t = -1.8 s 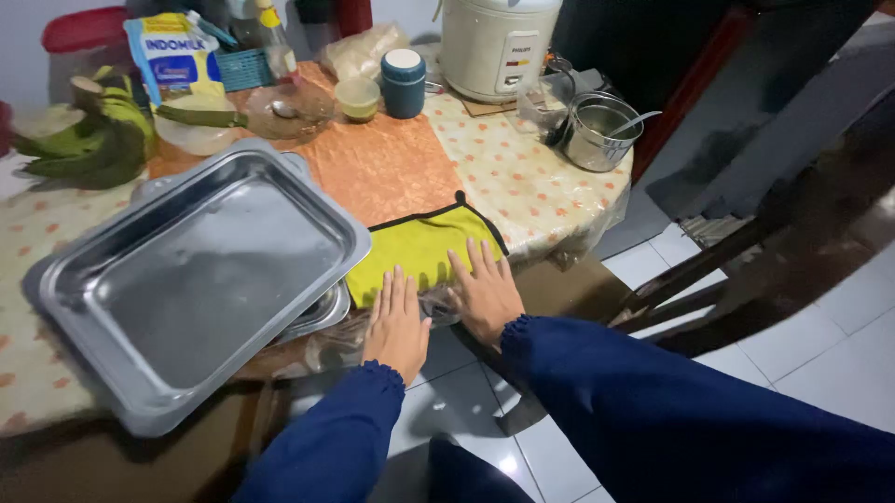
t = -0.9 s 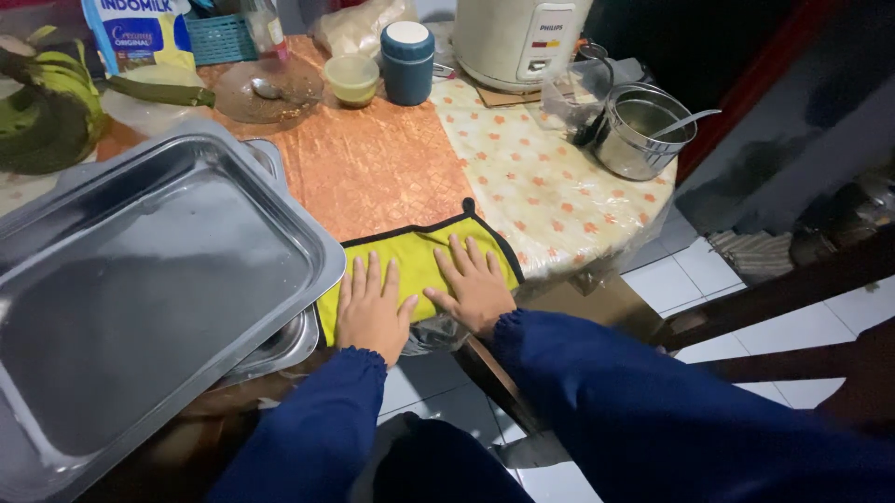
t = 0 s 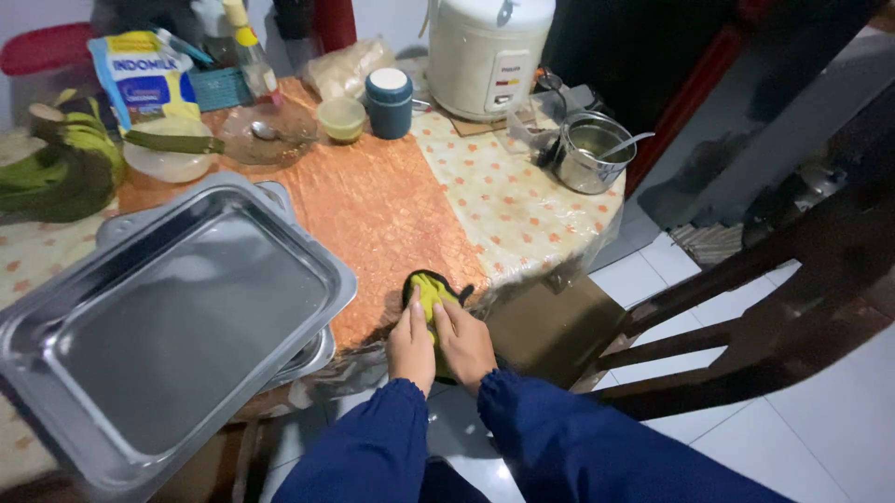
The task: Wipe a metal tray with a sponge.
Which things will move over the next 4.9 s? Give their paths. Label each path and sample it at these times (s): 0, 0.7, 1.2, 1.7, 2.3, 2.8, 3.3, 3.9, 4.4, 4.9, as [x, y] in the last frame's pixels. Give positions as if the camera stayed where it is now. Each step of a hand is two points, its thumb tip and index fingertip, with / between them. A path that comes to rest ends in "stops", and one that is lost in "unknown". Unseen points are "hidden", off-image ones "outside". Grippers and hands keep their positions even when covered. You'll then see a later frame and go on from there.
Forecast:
yellow cloth with black trim: [432, 310] [359, 401] [308, 443] [249, 437] [271, 433] [249, 428] [280, 376] [303, 324] [314, 323] [316, 337]
shiny rectangular metal tray: [175, 328] [175, 328] [175, 328] [175, 328] [175, 328] [175, 328] [175, 328] [175, 328] [219, 308] [204, 328]
left hand: [417, 304]/[418, 289] [364, 426]/[342, 345] [285, 422]/[279, 394] [165, 398]/[241, 374] [217, 384]/[249, 368] [177, 356]/[225, 344] [213, 348]/[215, 350] [173, 416]/[80, 400] [174, 376]/[170, 400] [134, 387]/[178, 408]
right hand: [438, 309]/[437, 302] [384, 333]/[376, 341] [315, 369]/[321, 381] [326, 355]/[333, 350] [322, 335]/[298, 351] [279, 368]/[260, 383] [281, 345]/[273, 346] [306, 287]/[304, 282] [323, 287]/[323, 284] [330, 302]/[331, 295]

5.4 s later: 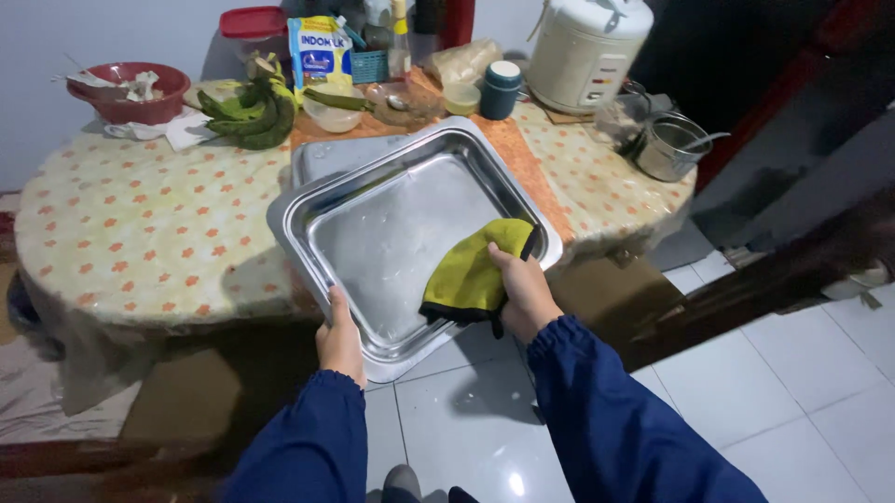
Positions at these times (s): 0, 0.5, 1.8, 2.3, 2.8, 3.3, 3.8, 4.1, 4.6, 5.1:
yellow cloth with black trim: [475, 272] [524, 345] [598, 462] [562, 404] [551, 412] [547, 398] [548, 474] [616, 468] [570, 488] [586, 488]
shiny rectangular metal tray: [414, 246] [510, 356] [642, 469] [657, 465] [650, 435] [658, 440] [606, 410] [577, 398] [573, 383] [575, 394]
left hand: [334, 290]/[349, 305] [402, 383]/[405, 397] [506, 403]/[506, 427] [505, 405]/[513, 427] [491, 386]/[505, 400] [494, 379]/[510, 406] [455, 378]/[478, 412] [450, 363]/[466, 397] stops
right hand: [492, 243]/[482, 241] [512, 360]/[513, 336] outside/[562, 470] [518, 436]/[523, 390] [508, 445]/[510, 388] [514, 420]/[507, 382] outside outside/[579, 481] outside/[527, 491] outside/[542, 489]

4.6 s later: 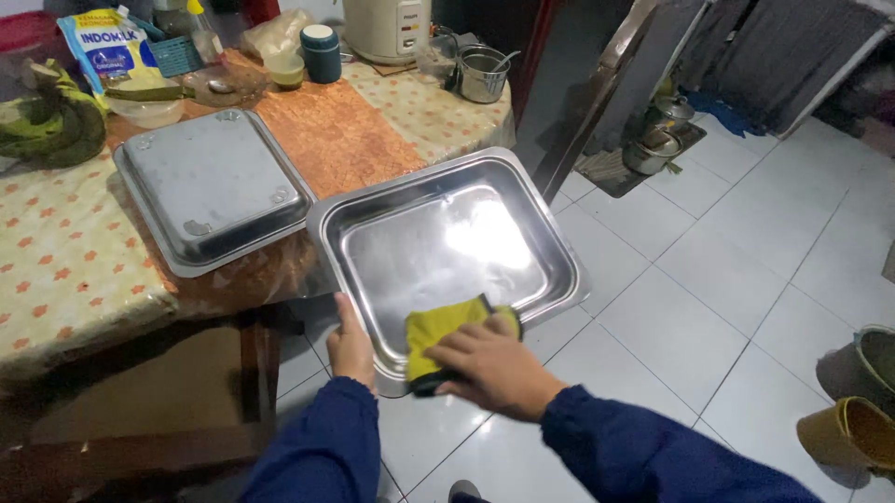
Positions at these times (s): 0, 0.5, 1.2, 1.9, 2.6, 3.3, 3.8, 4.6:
yellow cloth with black trim: [459, 337] [474, 336] [518, 284] [424, 311] [421, 276] [400, 291] [391, 269] [407, 276]
shiny rectangular metal tray: [446, 265] [450, 273] [410, 278] [479, 272] [510, 288] [494, 271] [493, 280] [479, 284]
left hand: [340, 296]/[369, 327] [344, 295]/[374, 329] [299, 307]/[316, 334] [352, 311]/[389, 324] [381, 318]/[399, 364] [374, 317]/[397, 323] [368, 307]/[398, 327] [358, 299]/[381, 343]
right hand: [439, 396]/[427, 353] [447, 388]/[442, 351] [501, 316]/[512, 311] [410, 356]/[393, 324] [394, 279]/[394, 260] [375, 305]/[366, 281] [380, 290]/[357, 248] [393, 326]/[377, 274]

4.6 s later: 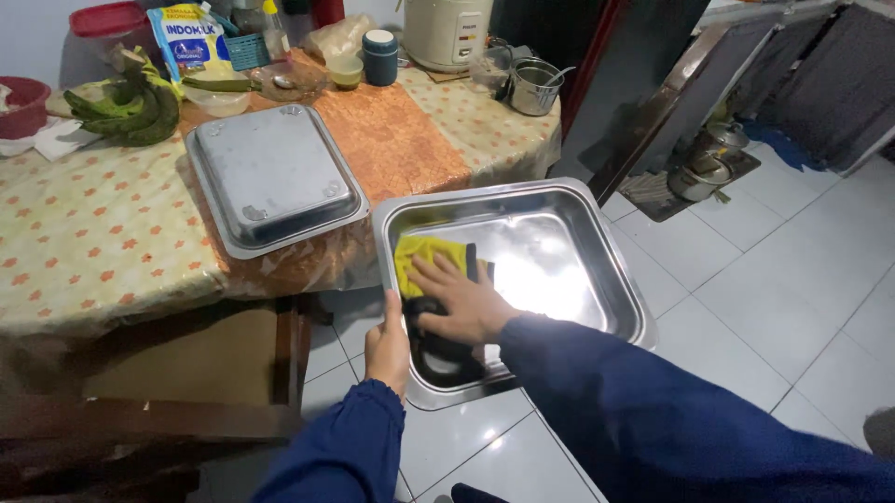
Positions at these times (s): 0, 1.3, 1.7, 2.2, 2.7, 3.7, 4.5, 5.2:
yellow cloth with black trim: [439, 277] [459, 286] [525, 235] [464, 269] [439, 309] [574, 274] [528, 230] [467, 276]
shiny rectangular metal tray: [509, 291] [468, 268] [461, 279] [516, 310] [475, 264] [477, 304] [516, 288] [511, 303]
left hand: [389, 295]/[407, 339] [348, 278]/[360, 289] [354, 281]/[370, 306] [405, 294]/[413, 340] [360, 275]/[382, 298] [369, 273]/[381, 294] [403, 269]/[419, 304] [398, 281]/[405, 326]
right hand: [422, 324]/[410, 271] [446, 328]/[431, 289] [509, 272]/[511, 228] [446, 308]/[435, 262] [431, 357]/[411, 332] [574, 326]/[562, 303] [497, 236]/[514, 206] [472, 333]/[436, 286]

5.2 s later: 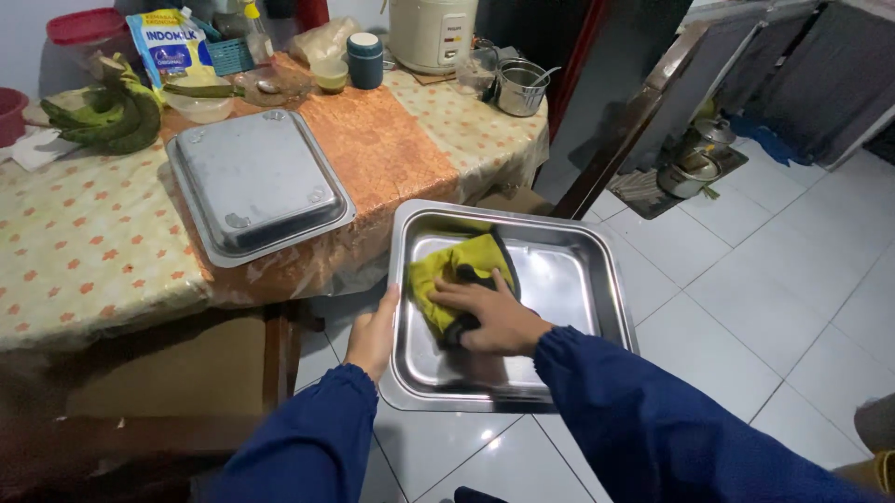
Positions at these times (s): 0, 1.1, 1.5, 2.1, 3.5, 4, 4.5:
yellow cloth with black trim: [461, 282] [458, 305] [454, 283] [407, 268] [449, 234] [417, 231] [509, 238]
shiny rectangular metal tray: [506, 307] [532, 314] [528, 314] [533, 316] [485, 330] [500, 342] [452, 310]
left hand: [392, 289]/[401, 334] [405, 302]/[425, 343] [408, 301]/[418, 350] [405, 309]/[417, 358] [374, 330]/[394, 372] [413, 340]/[411, 369] [364, 340]/[374, 355]
right hand: [468, 340]/[431, 293] [477, 308]/[474, 275] [446, 325]/[452, 282] [429, 295]/[413, 268] [465, 264]/[448, 234] [420, 264]/[413, 229] [515, 256]/[508, 238]

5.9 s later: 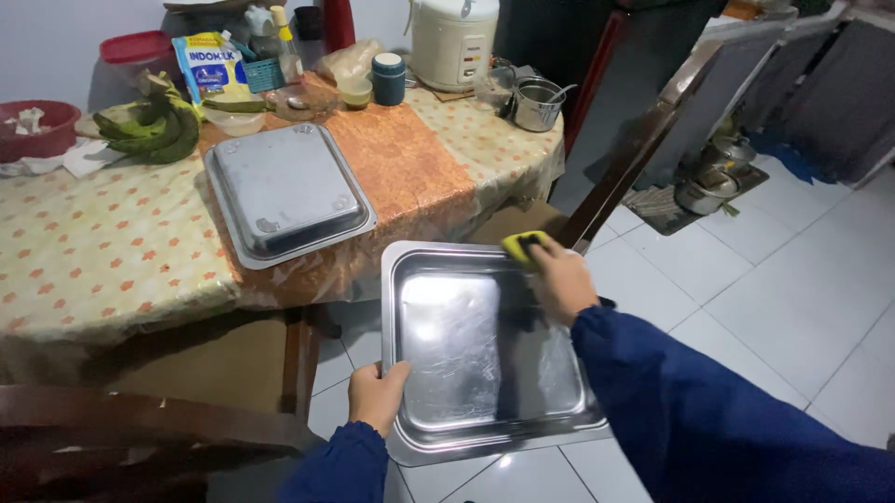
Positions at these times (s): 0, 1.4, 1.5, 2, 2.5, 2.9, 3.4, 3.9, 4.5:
yellow cloth with black trim: [529, 249] [423, 286] [431, 269] [410, 338] [466, 277] [494, 273] [554, 265] [563, 292] [536, 231]
shiny rectangular metal tray: [492, 349] [524, 326] [531, 337] [505, 306] [517, 370] [520, 361] [490, 324] [489, 333] [503, 342]
left hand: [404, 367]/[399, 387] [404, 311]/[408, 357] [411, 319]/[416, 368] [382, 293]/[400, 331] [424, 304]/[415, 349] [411, 305]/[410, 354] [394, 315]/[387, 347] [398, 326]/[390, 361] [413, 341]/[416, 366]
right hand: [534, 280]/[531, 250] [426, 297]/[419, 277] [435, 280]/[426, 265] [431, 352]/[415, 323] [487, 305]/[474, 288] [505, 298]/[495, 277] [560, 293]/[553, 273] [563, 311]/[564, 298] [542, 256]/[542, 227]

